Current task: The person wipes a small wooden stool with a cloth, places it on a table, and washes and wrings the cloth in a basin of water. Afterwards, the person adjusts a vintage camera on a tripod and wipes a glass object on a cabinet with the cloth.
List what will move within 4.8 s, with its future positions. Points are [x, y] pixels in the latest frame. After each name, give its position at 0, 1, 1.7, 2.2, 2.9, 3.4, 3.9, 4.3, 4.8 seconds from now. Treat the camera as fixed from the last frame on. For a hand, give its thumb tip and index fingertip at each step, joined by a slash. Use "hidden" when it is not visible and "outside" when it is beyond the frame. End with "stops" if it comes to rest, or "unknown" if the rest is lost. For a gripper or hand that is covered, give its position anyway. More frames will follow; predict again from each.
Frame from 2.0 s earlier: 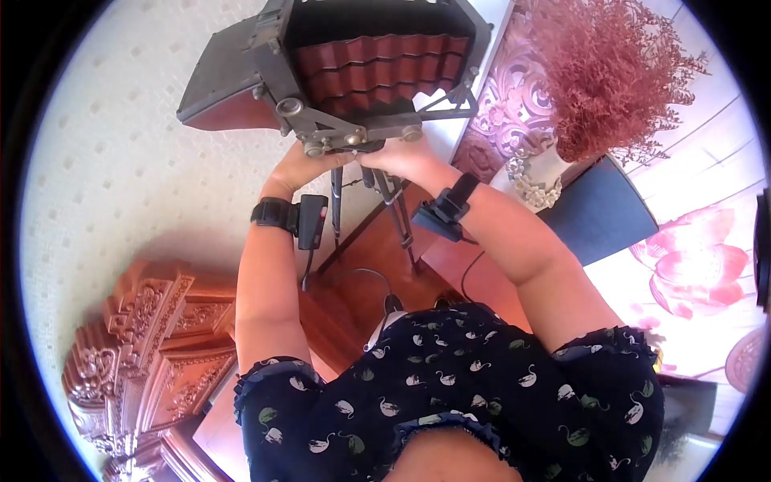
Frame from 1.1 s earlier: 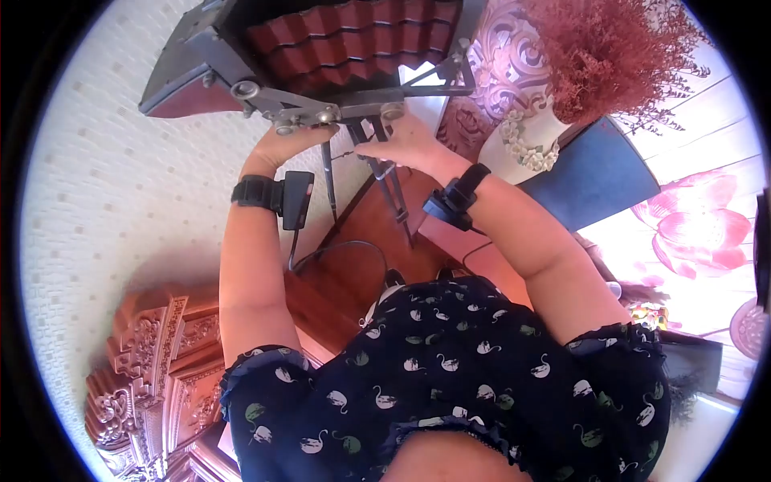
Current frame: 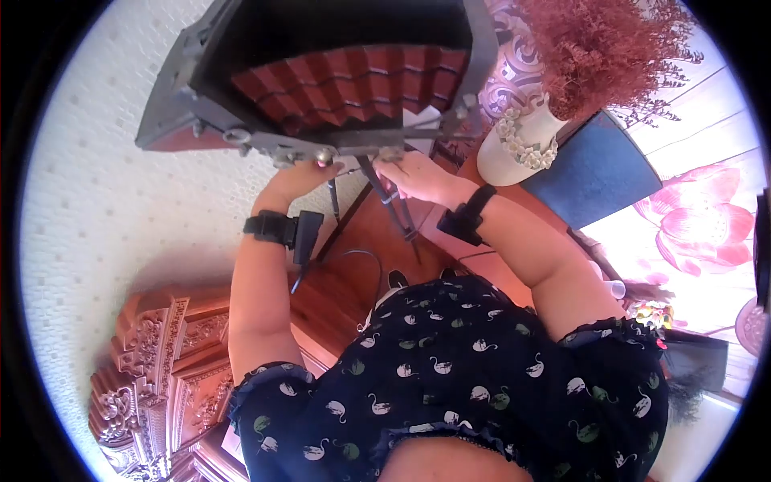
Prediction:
vintage bellows camera on tripod: [331, 90] [334, 87] [357, 102] [364, 98] [363, 110] [383, 86] [396, 81] [405, 82] [422, 107]
left hand: [344, 167]/[329, 158] [339, 180]/[322, 169] [333, 190]/[334, 164] [329, 179]/[330, 161] [338, 174]/[330, 164] [363, 158]/[347, 158] [411, 194]/[407, 187] [408, 190]/[421, 197] [418, 210]/[419, 209]
right hand: [374, 163]/[385, 180] [384, 182]/[383, 167] [378, 185]/[394, 185] [401, 177]/[403, 183] [398, 153]/[393, 141] [416, 148]/[413, 138] [420, 143]/[418, 135] [414, 143]/[413, 136] [421, 149]/[420, 144]

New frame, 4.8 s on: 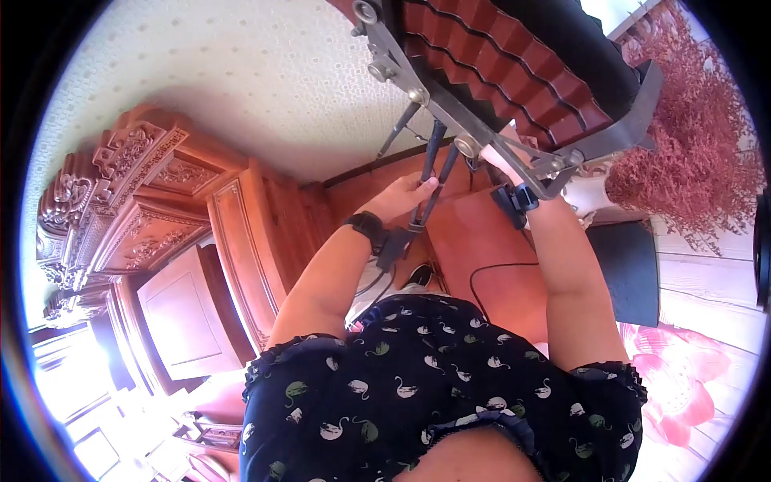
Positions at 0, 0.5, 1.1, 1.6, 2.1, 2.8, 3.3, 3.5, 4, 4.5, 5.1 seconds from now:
vintage bellows camera on tripod: [494, 78] [477, 68] stops
frosted glass decanter: [542, 366] [542, 366] [542, 366] [542, 366] [542, 366] [542, 366] [542, 366] [540, 367] [539, 366] [536, 377] [512, 349]
left hand: [433, 185]/[436, 186] [428, 186]/[428, 185] [382, 213]/[382, 206] [315, 306]/[314, 303] [340, 335]/[339, 329] [378, 406]/[375, 403] [344, 435]/[344, 432] [351, 450]/[349, 447] [379, 463]/[377, 462] [394, 457]/[394, 455] [394, 466]/[393, 467]
right hand: [472, 139]/[475, 135] [473, 133]/[471, 120] [485, 275]/[482, 269] [484, 355]/[483, 348] [479, 413]/[476, 408] [498, 442]/[497, 441] [546, 408]/[557, 400] [551, 395]/[567, 384] [548, 391]/[564, 380] [551, 403]/[564, 389] [535, 383]/[540, 364]

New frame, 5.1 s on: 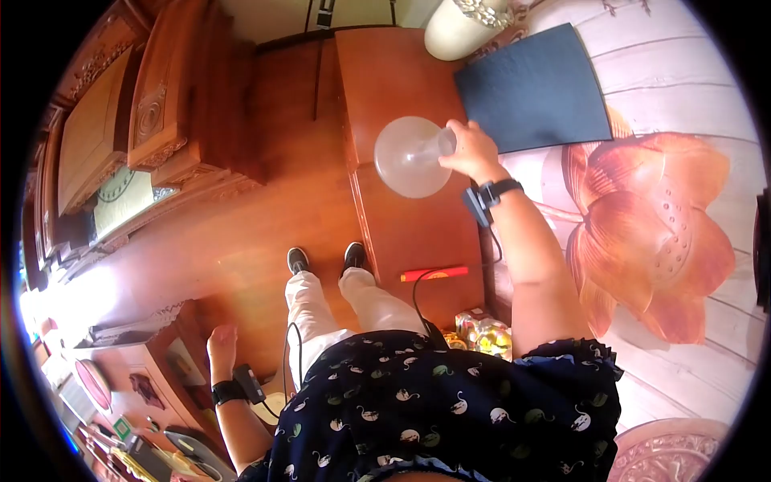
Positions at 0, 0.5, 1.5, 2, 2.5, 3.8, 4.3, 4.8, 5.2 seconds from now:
frosted glass decanter: [416, 155] [397, 123] stops
dark red cloth: [145, 389] [145, 389] [145, 389] [145, 389] [145, 389] [222, 316] [314, 306] [397, 201] [411, 141]
left hand: [232, 327]/[232, 330] [234, 344]/[234, 343] [222, 381]/[224, 380] [160, 386]/[157, 386] [150, 373]/[146, 374] [181, 397]/[184, 386] [291, 365]/[309, 354] [371, 116]/[383, 95] [433, 100]/[446, 92]
right hand: [445, 160]/[450, 127] [417, 116]/[418, 88] [415, 148]/[413, 148] [367, 267]/[370, 270] [220, 311]/[226, 309] [197, 350]/[183, 347] [347, 354]/[320, 336] [441, 216]/[425, 186] [450, 143]/[440, 130]

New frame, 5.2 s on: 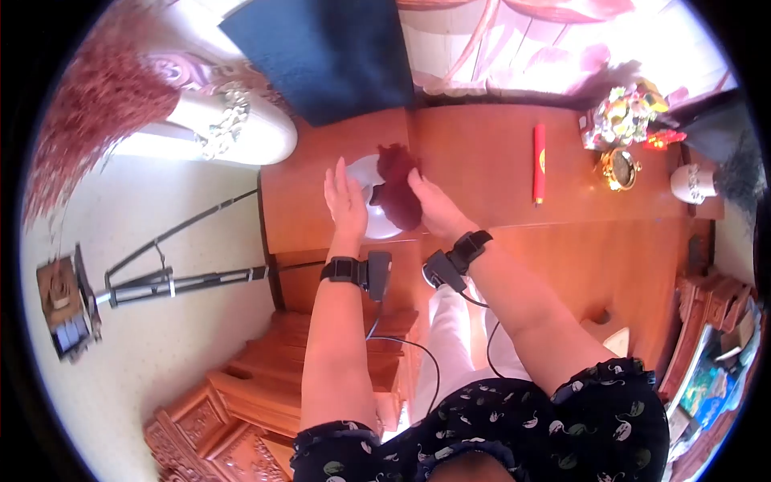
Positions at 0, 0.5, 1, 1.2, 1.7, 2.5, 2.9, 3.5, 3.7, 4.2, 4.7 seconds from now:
frosted glass decanter: [371, 196] [374, 196] [373, 199] [370, 197] [370, 193] [371, 198] [374, 192] [370, 195] [358, 194] stops
dark red cloth: [398, 187] [366, 188] [363, 173] [390, 180] [395, 215] [360, 169] [395, 251] [436, 244] [411, 195] [360, 184] [365, 232]
left hand: [354, 182]/[342, 163] [380, 179]/[349, 165] [373, 185]/[346, 166] [375, 184]/[347, 166] [372, 185]/[345, 165] [369, 184]/[343, 165] [372, 182]/[344, 162] [372, 195]/[338, 167] [344, 178]/[302, 192] [345, 198]/[341, 159] [347, 197]/[339, 163]
right hand: [411, 169]/[391, 172] [376, 177]/[373, 175] [366, 171]/[363, 167] [391, 179]/[390, 168] [401, 212]/[393, 190] [371, 170]/[360, 165] [396, 250]/[388, 230] [449, 201]/[435, 191] [430, 159]/[418, 154] [355, 156]/[346, 156] [377, 215]/[374, 199]

